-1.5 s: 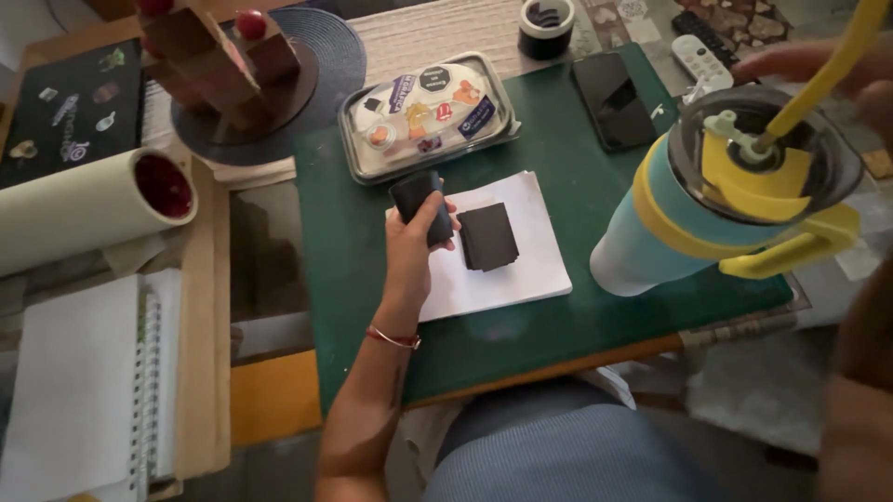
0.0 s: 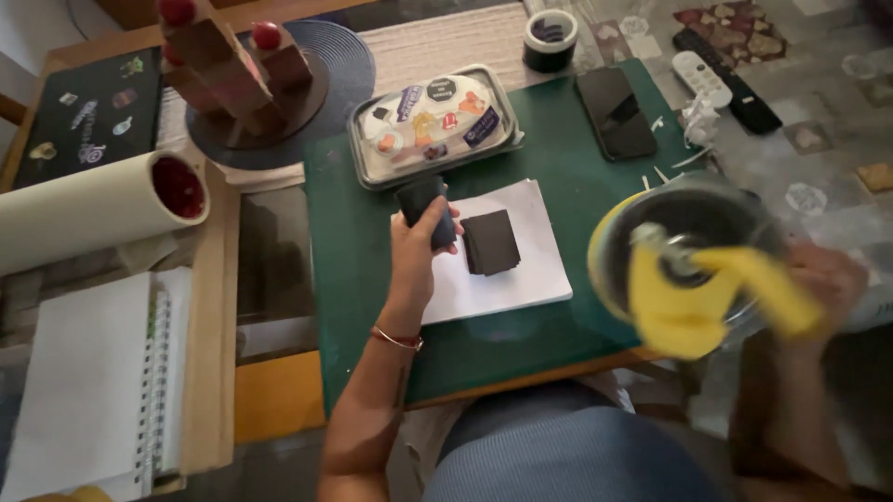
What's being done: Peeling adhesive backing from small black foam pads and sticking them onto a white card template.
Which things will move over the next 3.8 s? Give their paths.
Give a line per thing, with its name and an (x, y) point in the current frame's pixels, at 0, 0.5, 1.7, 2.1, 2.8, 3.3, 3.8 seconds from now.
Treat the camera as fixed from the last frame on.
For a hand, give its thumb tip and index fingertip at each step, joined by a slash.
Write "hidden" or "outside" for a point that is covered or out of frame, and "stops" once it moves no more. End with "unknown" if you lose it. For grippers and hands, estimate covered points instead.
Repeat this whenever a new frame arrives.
teal tumbler with yellow handle and straw: (679, 265) (635, 349) (642, 362) (643, 357) (639, 359) (639, 353) (639, 349)
right hand: (804, 253)/(788, 271) (748, 359)/(722, 360) (773, 389)/(739, 379) (767, 381)/(737, 376) (773, 383)/(734, 374) (769, 381)/(734, 371) (770, 372)/(735, 365)

